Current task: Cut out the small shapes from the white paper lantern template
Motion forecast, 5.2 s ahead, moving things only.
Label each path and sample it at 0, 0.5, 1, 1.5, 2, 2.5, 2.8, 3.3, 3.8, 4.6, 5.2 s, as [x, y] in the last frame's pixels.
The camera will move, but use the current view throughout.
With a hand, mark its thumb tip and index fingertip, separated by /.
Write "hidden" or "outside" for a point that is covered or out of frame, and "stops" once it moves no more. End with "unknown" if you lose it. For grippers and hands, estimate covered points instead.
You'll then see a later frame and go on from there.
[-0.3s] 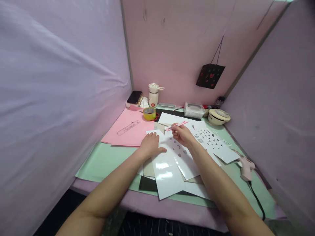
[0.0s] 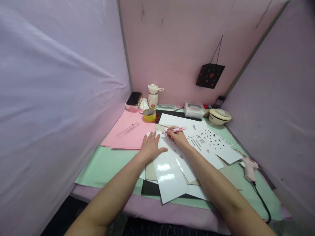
pink craft knife pen: [176, 130] [195, 151] [227, 160] [286, 201] [205, 140] [184, 135] [184, 135] [183, 137] [183, 141] [182, 142] [182, 143]
white paper lantern template with cutouts: [189, 148] [188, 149] [191, 146] [206, 161] [201, 161] [196, 163] stops
left hand: [167, 149]/[159, 135] [161, 145]/[153, 131] [159, 141]/[153, 131] [164, 147]/[161, 136] [165, 146]/[164, 138] [173, 150]/[169, 138] stops
right hand: [166, 131]/[168, 132] [191, 149]/[189, 146] [230, 159]/[223, 156] [266, 186]/[264, 179] [193, 136]/[188, 138] [176, 139]/[175, 140] [175, 139]/[175, 139] [174, 139]/[174, 141] [176, 142]/[176, 143] [175, 143]/[175, 144] [175, 145]/[176, 145]

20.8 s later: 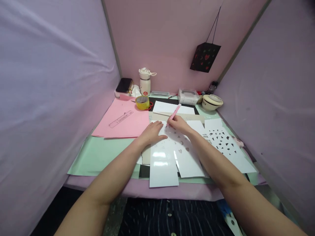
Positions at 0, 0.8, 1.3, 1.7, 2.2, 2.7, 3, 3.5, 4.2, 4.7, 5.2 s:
pink craft knife pen: [174, 115] [172, 118] [171, 118] [172, 118] [177, 116] [179, 123] [178, 124] [179, 123] [182, 121] [176, 127] [181, 126]
white paper lantern template with cutouts: [190, 145] [190, 145] [190, 145] [190, 145] [190, 145] [197, 148] stops
left hand: [167, 137]/[164, 126] [167, 137]/[165, 126] [167, 137]/[165, 126] [167, 137]/[165, 125] [160, 125]/[151, 112] [163, 131]/[163, 128] [164, 131]/[163, 128] [165, 127]/[165, 129] [170, 133]/[169, 132] [169, 132]/[168, 131] [160, 125]/[160, 120]
right hand: [168, 124]/[168, 125] [169, 127]/[168, 129] [168, 127]/[168, 127] [168, 127]/[168, 127] [170, 123]/[171, 124] [173, 130]/[173, 130] [172, 131]/[172, 131] [174, 130]/[174, 130] [174, 126]/[174, 126] [171, 124]/[170, 119] [173, 121]/[173, 118]

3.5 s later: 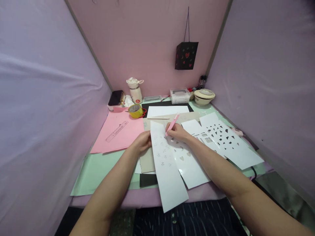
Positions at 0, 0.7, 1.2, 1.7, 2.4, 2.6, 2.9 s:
left hand: [158, 132]/[159, 134] [164, 137]/[163, 136] [163, 136]/[161, 136] [154, 131]/[153, 126] [164, 142]/[164, 132] [166, 147]/[163, 132] [166, 146]/[163, 132]
right hand: [168, 134]/[168, 134] [167, 130]/[168, 130] [164, 127]/[163, 123] [165, 125]/[165, 122] [166, 132]/[165, 131] stops

